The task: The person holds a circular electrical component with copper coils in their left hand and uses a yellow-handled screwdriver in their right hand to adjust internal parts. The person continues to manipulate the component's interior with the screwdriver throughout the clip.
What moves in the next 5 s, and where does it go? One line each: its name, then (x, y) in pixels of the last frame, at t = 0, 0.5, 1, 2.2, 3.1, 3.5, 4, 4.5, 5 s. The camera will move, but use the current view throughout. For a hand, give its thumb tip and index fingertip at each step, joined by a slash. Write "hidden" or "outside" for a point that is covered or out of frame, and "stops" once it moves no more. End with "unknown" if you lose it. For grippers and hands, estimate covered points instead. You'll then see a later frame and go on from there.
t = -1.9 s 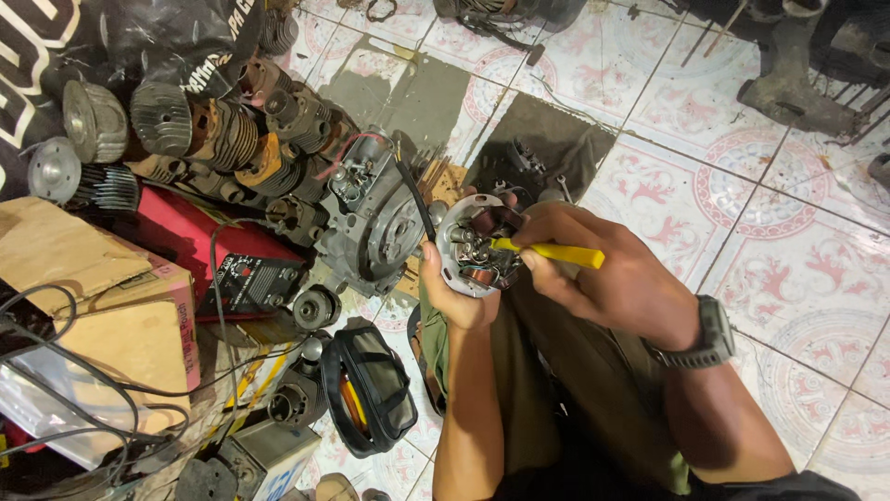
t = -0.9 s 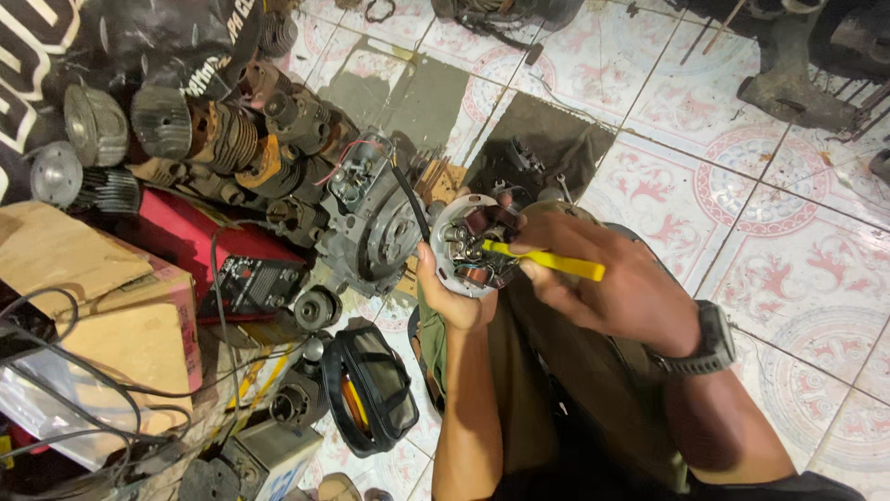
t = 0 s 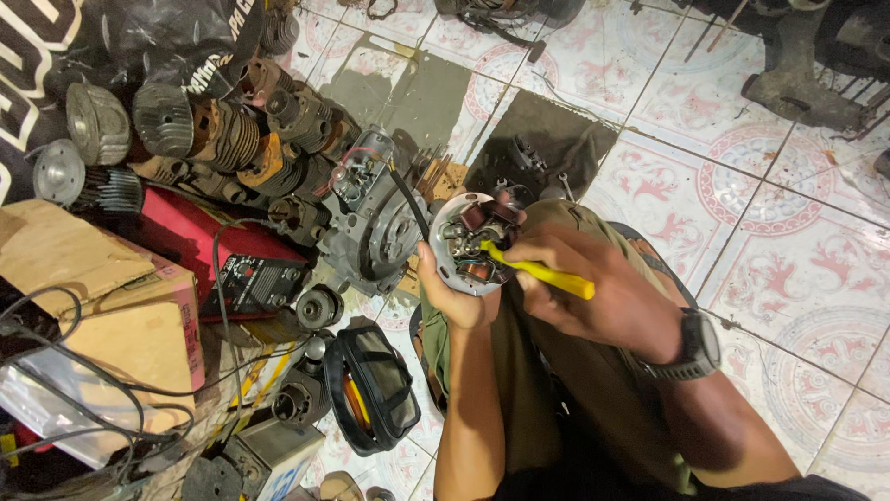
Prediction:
yellow-handled tool: (537, 270) (537, 275) (540, 274) (537, 274) (522, 275) (534, 288) stops
left hand: (422, 250)/(462, 195) (420, 250)/(457, 195) (420, 251)/(456, 194) (421, 246)/(460, 194) (422, 238)/(473, 195) (425, 238)/(477, 197) stops
right hand: (522, 283)/(503, 257) (529, 289)/(509, 268) (529, 289)/(517, 265) (529, 287)/(509, 265) (532, 300)/(507, 266) (557, 317)/(516, 278) (568, 314)/(513, 276) stops

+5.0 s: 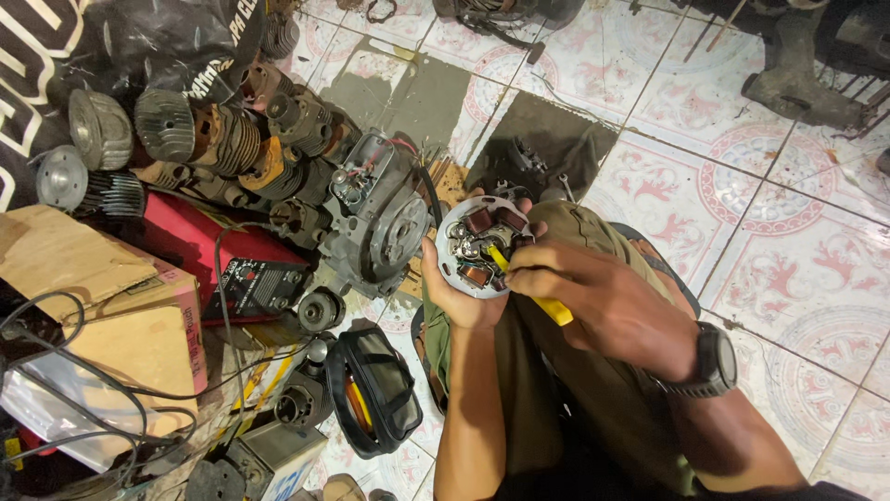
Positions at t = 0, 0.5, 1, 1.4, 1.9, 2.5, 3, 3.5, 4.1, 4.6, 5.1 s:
yellow-handled tool: (530, 287) (533, 289) (536, 288) (532, 287) (531, 291) (540, 285) (547, 282) (547, 283) (554, 273) (557, 266) (550, 271)
left hand: (424, 241)/(481, 196) (426, 239)/(488, 197) (427, 237)/(487, 198) (426, 244)/(479, 196) (420, 251)/(470, 194) (418, 260)/(474, 199) (425, 257)/(456, 195) (430, 261)/(459, 197) (430, 259)/(462, 194) (429, 257)/(467, 196) (430, 257)/(474, 191)
right hand: (575, 315)/(512, 283) (569, 299)/(513, 283) (593, 319)/(519, 283) (573, 319)/(516, 277) (534, 309)/(517, 282) (536, 301)/(524, 273) (537, 286)/(534, 274) (540, 285)/(533, 273) (546, 283)/(535, 259) (550, 281)/(543, 253) (540, 283)/(528, 261)

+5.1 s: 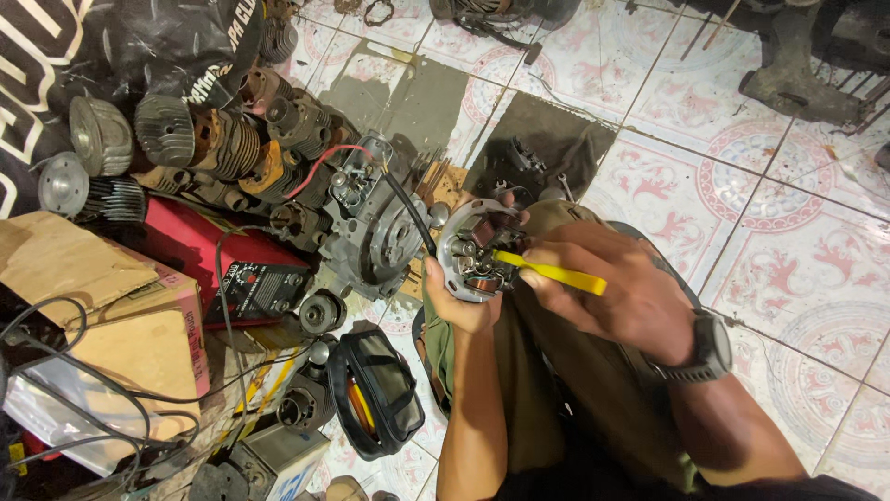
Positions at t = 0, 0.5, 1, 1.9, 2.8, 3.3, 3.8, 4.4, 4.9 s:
yellow-handled tool: (548, 271) (545, 273) (551, 271) (558, 271) (562, 269) (562, 270) (555, 282) (555, 283) (551, 290)
right hand: (538, 284)/(526, 262) (534, 287)/(526, 269) (538, 285)/(531, 269) (539, 275)/(544, 270) (548, 277)/(538, 266) (545, 281)/(536, 265) (543, 293)/(525, 267) (540, 298)/(520, 271) (537, 299)/(513, 273)

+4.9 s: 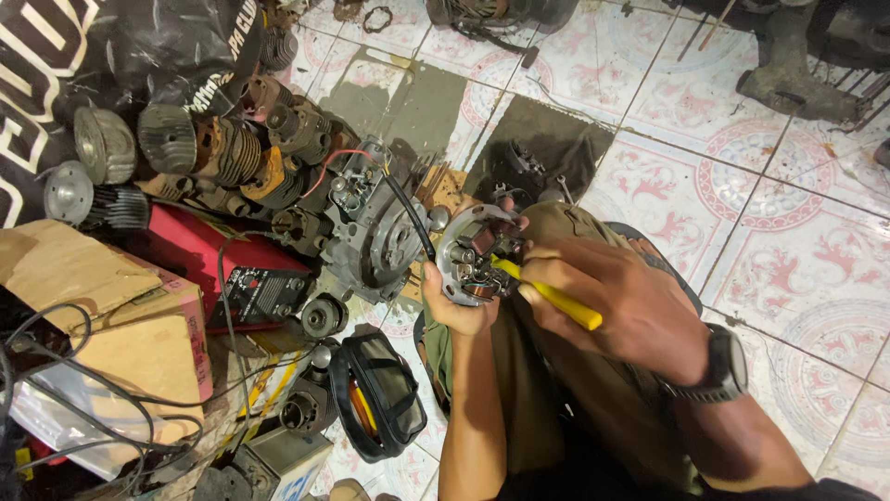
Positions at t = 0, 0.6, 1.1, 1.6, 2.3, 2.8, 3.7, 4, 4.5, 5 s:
yellow-handled tool: (545, 291) (545, 286) (541, 288) (542, 289) (611, 277) (598, 296) (582, 256) (561, 258) (529, 262) (532, 265)
left hand: (428, 265)/(469, 200) (424, 261)/(467, 199) (422, 264)/(465, 197) (421, 262)/(466, 199) (409, 247)/(463, 202) (420, 245)/(473, 207) (419, 240)/(471, 197) (406, 251)/(458, 200) stops
right hand: (532, 299)/(508, 274) (526, 298)/(515, 279) (523, 294)/(525, 291) (525, 293)/(527, 289) (605, 277)/(593, 260) (578, 299)/(580, 281) (560, 253)/(570, 246) (554, 257)/(561, 249) (509, 262)/(523, 258) (512, 262)/(520, 257)

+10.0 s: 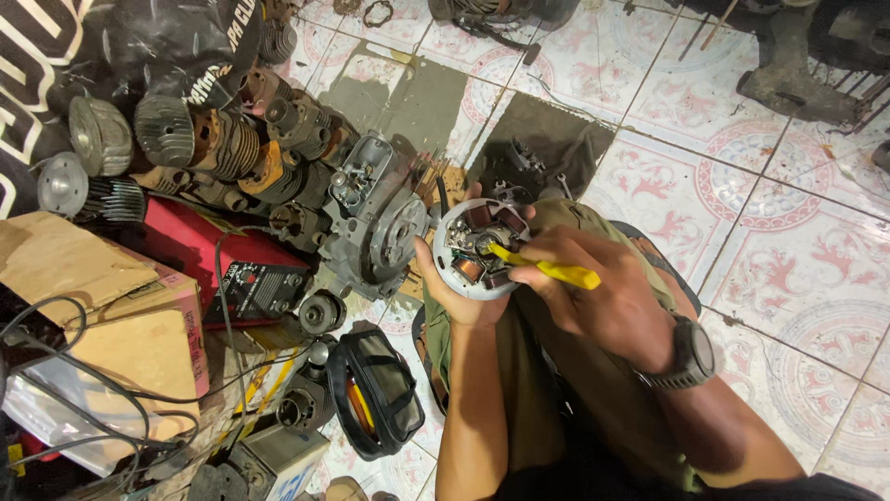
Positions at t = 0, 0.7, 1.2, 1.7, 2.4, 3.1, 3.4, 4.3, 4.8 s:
left hand: (414, 242)/(473, 188) (427, 238)/(476, 191) (425, 237)/(481, 192) (428, 236)/(487, 191) (437, 244)/(486, 200) (435, 243)/(489, 201) (427, 245)/(499, 203) (435, 247)/(504, 206) (436, 245)/(498, 208)
right hand: (521, 268)/(523, 258) (522, 272)/(525, 260) (524, 282)/(525, 270) (523, 285)/(523, 269) (534, 285)/(526, 273) (542, 284)/(526, 265) (542, 288)/(525, 269) stops

